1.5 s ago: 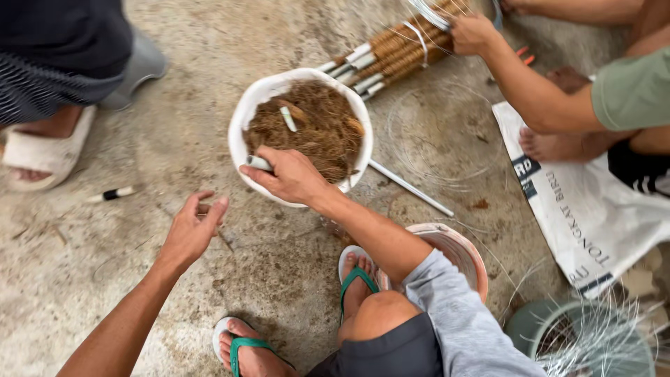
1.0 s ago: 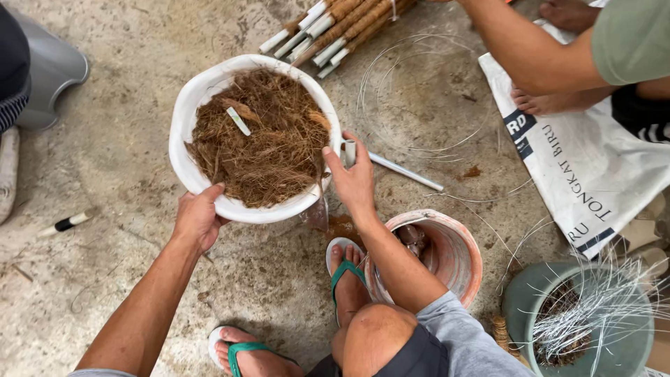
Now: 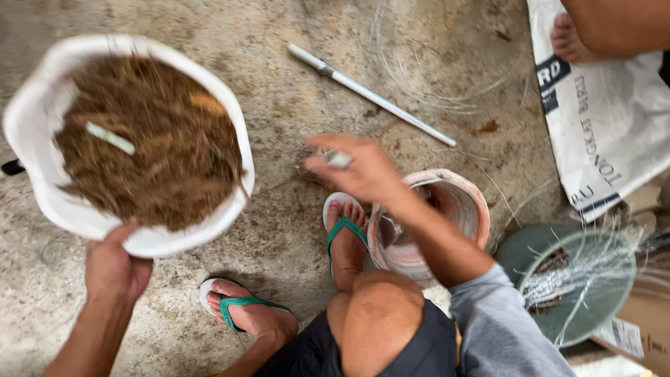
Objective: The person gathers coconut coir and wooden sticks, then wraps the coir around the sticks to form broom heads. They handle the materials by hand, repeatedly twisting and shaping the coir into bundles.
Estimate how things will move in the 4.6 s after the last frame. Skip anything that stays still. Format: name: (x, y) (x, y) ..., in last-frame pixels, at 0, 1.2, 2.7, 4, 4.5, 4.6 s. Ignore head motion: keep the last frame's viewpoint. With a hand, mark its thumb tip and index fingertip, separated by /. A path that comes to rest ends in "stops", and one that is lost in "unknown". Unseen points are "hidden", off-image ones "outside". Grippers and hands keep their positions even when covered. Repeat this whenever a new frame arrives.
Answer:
white scalloped pot of coconut coir: (131, 145) (185, 43) (189, 2) (179, 10) outside outside
short gray PVC pipe piece: (337, 159) (615, 229) (313, 24) (304, 47) (294, 11) outside
worn orange bucket with small packets: (431, 225) (525, 241) (467, 201) stops
left hand: (130, 227)/(128, 223) (194, 164)/(176, 151) (196, 238)/(185, 225) (208, 220)/(200, 209) (208, 216)/(197, 204) (206, 215)/(196, 203)
right hand: (310, 167)/(308, 142) (570, 236)/(584, 236) (277, 15)/(288, 22) (276, 38)/(280, 45) outside outside

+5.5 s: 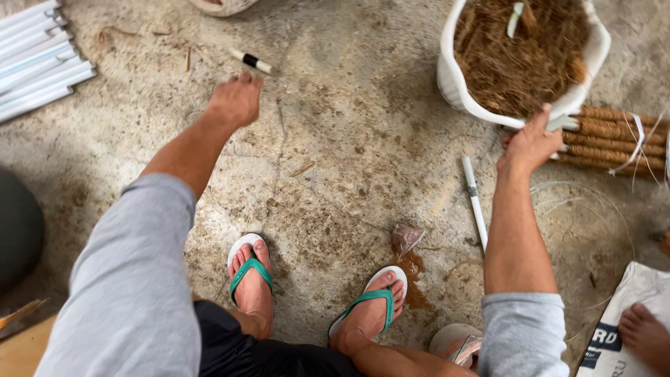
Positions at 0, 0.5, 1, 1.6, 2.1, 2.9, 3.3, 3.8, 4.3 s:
white scalloped pot of coconut coir: (520, 58) (514, 42) (512, 52) stops
short gray PVC pipe piece: (560, 124) (550, 115) (558, 97) (354, 110) (372, 100) (410, 103) (439, 93) (374, 152) (420, 58)
cream tube spool of black thread: (250, 61) (308, 117) (378, 185) (303, 76) (257, 80) (312, 158) (322, 134) (278, 118) (345, 84)
left hand: (257, 94)/(263, 77) (258, 68)/(261, 51) (380, 201)/(386, 192) (301, 71)/(311, 59) (258, 75)/(254, 65) (309, 169)/(321, 167) (308, 152)/(326, 101) (279, 130)/(287, 122) (336, 99)/(359, 33)
right hand: (558, 87)/(541, 101) (547, 79)/(532, 92) (536, 73)/(536, 81) (362, 61)/(334, 100) (343, 103)/(344, 112) (377, 100)/(386, 95) (412, 97)/(420, 105) (349, 155)/(351, 149) (385, 49)/(408, 59)

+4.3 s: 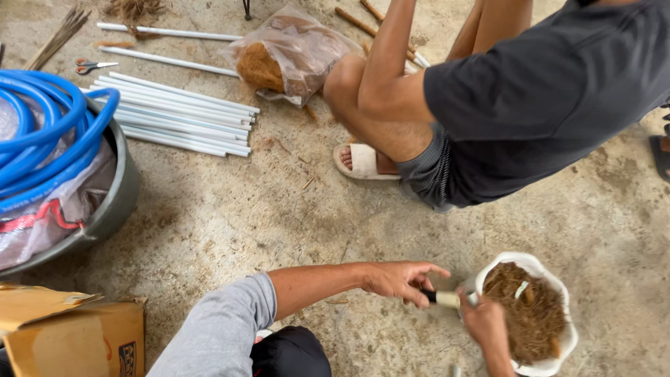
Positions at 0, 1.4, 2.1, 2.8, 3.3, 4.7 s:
short gray PVC pipe piece: (472, 298) outside (473, 376) outside (395, 368) (392, 370)
cream tube spool of black thread: (434, 297) (387, 272) (339, 273) (327, 252) (355, 272) (431, 345)
left hand: (432, 309)/(456, 276) (408, 270)/(405, 273) (356, 270)/(354, 268) (341, 255)/(335, 247) (368, 269)/(366, 268) (405, 333)/(405, 335)
right hand: (454, 280)/(463, 292) (450, 367)/(447, 362) (449, 354)/(449, 351) (446, 357)/(442, 362) outside/(405, 351) (435, 343)/(430, 322)

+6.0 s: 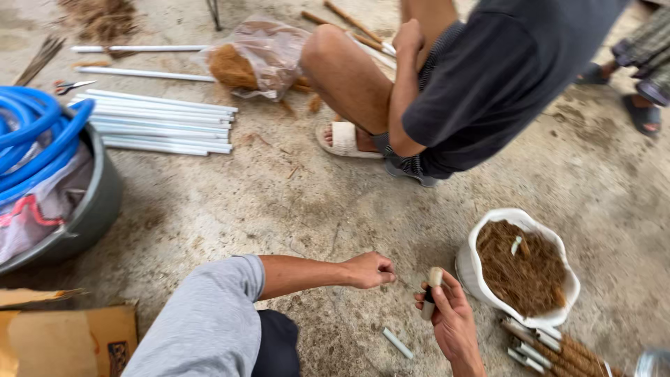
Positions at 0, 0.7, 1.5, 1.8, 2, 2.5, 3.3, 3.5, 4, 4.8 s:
cream tube spool of black thread: (430, 293) (472, 299) hidden hidden hidden hidden outside outside outside outside
left hand: (404, 280)/(402, 280) (328, 305)/(329, 325) unknown
right hand: (433, 276)/(431, 259) (489, 265)/(452, 245) unknown

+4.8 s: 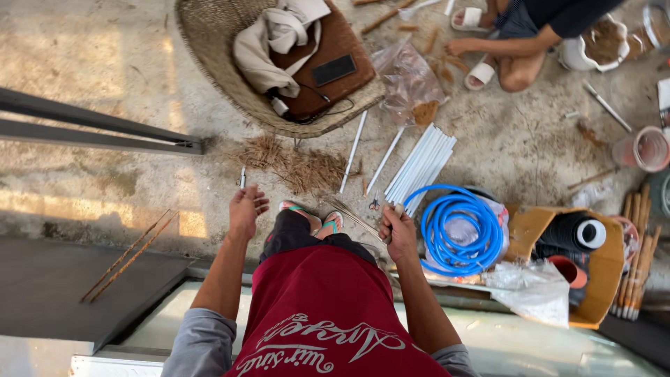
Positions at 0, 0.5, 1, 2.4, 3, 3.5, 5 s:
cream tube spool of black thread: (395, 218) (393, 216) (387, 97) (358, 20) outside outside (352, 180)
wicker chair with brown seat: (283, 58) (283, 58) (293, 67) (260, 150) (244, 69) (249, 56) (273, 26)
left hand: (258, 163)/(261, 172) (237, 92)/(229, 98) (233, 58)/(221, 62) (194, 88)/(185, 103) outside outside (327, 183)/(332, 183)
right hand: (383, 195)/(382, 198) (399, 184)/(391, 196) (376, 68)/(368, 79) (344, 10)/(346, 22) outside outside (349, 165)/(338, 172)

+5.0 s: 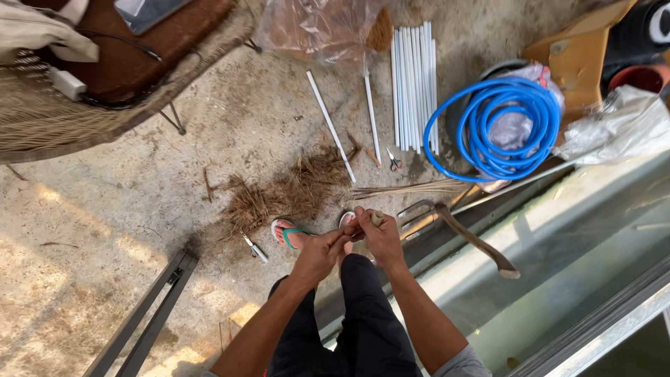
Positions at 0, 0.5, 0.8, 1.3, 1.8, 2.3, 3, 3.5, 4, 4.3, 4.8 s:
cream tube spool of black thread: (375, 219) (399, 215) (389, 189) (360, 152) (354, 165) (365, 194) (429, 197) (434, 198) (436, 194) (439, 190) (442, 198)
left hand: (346, 237)/(350, 229) (367, 229)/(372, 233) (349, 192)/(354, 195) (343, 166)/(348, 138) (345, 170)/(346, 171) (348, 188)/(347, 189) (330, 188)/(327, 187) (324, 194)/(321, 194) (322, 198)/(318, 198) (314, 211)/(309, 209) (312, 238)/(310, 230)
right hand: (357, 205)/(349, 220) (388, 205)/(382, 219) (383, 179)/(377, 189) (357, 138)/(345, 132) (347, 153)/(342, 143) (356, 192)/(351, 184) (430, 181)/(434, 189) (433, 184)/(433, 189) (435, 181)/(434, 186) (437, 178)/(442, 187) (443, 186)/(438, 191)

